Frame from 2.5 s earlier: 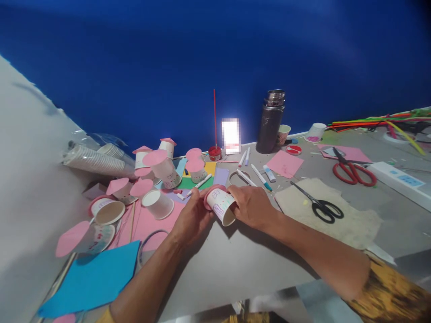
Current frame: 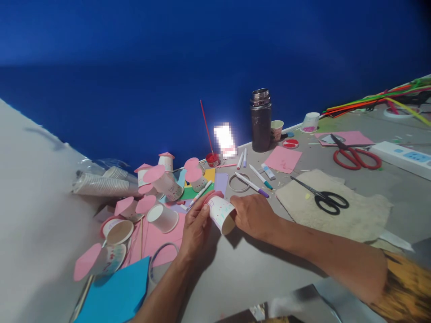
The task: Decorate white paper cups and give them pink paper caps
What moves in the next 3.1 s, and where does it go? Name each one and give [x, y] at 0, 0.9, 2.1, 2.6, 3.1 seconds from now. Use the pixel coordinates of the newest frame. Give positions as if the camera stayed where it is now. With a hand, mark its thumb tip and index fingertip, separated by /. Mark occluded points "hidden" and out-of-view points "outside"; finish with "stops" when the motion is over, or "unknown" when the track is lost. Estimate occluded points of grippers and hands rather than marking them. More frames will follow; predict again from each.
left hand: [210, 202]/[214, 191] [211, 202]/[216, 193] [229, 221]/[220, 197] [230, 218]/[222, 196] [227, 214]/[217, 200]
right hand: [235, 208]/[236, 209] [235, 206]/[234, 207] [233, 191]/[227, 188] [225, 206]/[218, 189] [245, 173]/[238, 176]

